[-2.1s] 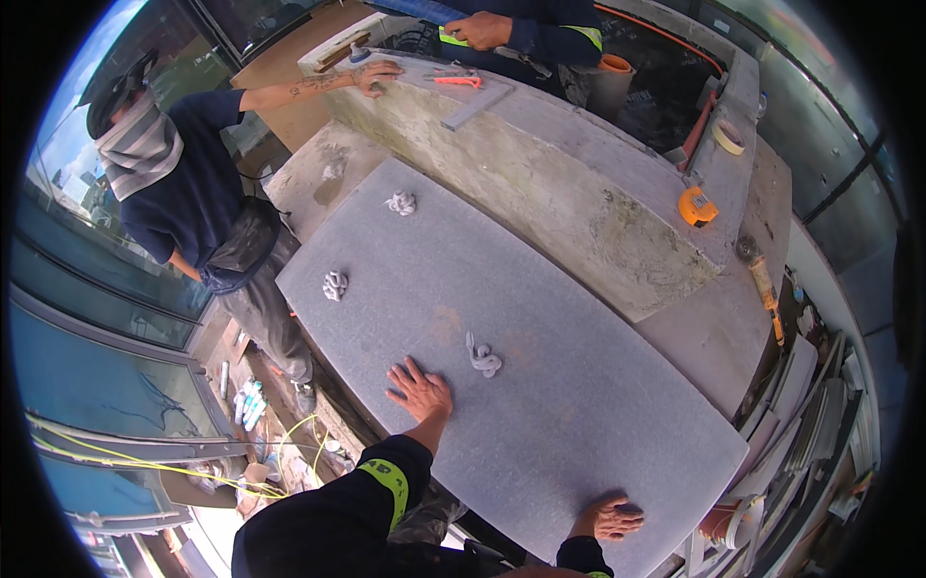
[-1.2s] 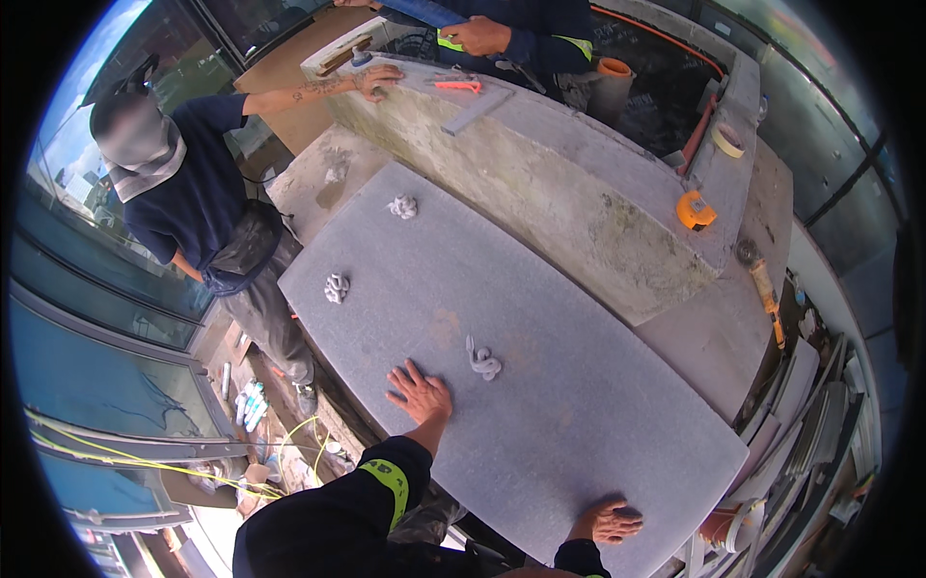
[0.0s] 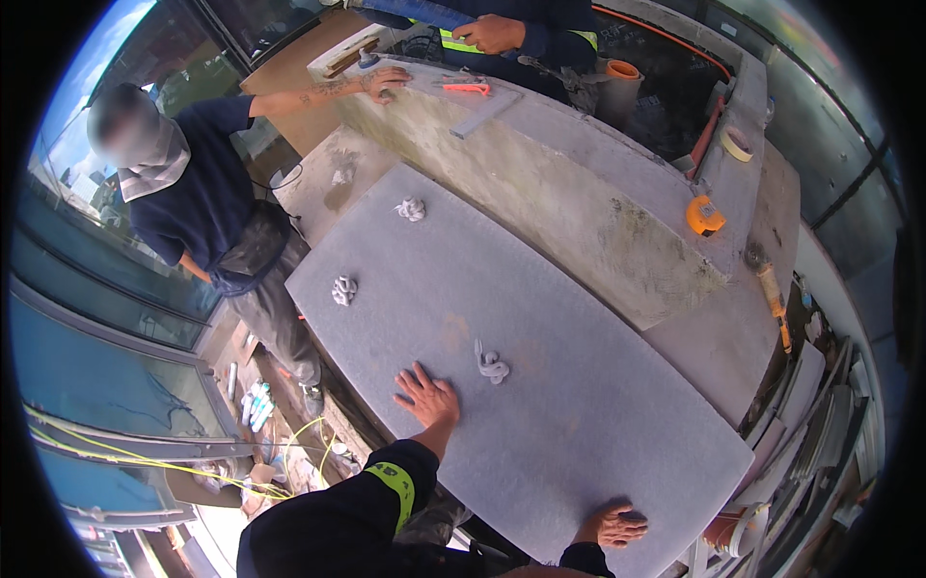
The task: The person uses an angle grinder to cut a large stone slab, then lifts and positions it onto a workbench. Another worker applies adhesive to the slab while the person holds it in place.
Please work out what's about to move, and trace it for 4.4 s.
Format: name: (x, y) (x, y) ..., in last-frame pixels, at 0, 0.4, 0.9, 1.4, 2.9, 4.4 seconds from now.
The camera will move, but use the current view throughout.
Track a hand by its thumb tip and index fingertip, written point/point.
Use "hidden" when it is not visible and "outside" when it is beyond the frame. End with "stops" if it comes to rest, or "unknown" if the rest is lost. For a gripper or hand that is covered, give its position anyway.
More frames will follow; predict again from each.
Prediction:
right hand: (631, 504)/(647, 524) (629, 505)/(644, 526) (632, 504)/(648, 524) (642, 505)/(657, 523) (658, 497)/(677, 511) (632, 507)/(648, 525)

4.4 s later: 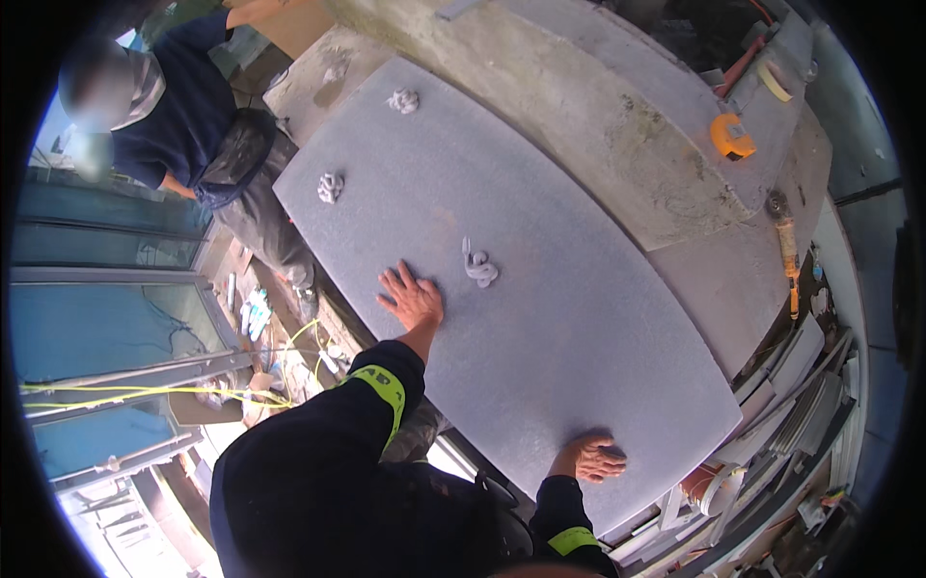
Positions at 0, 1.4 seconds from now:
left hand: (422, 283)/(398, 263) (357, 414)/(364, 410)
right hand: (614, 439)/(627, 462) (509, 472)/(514, 469)

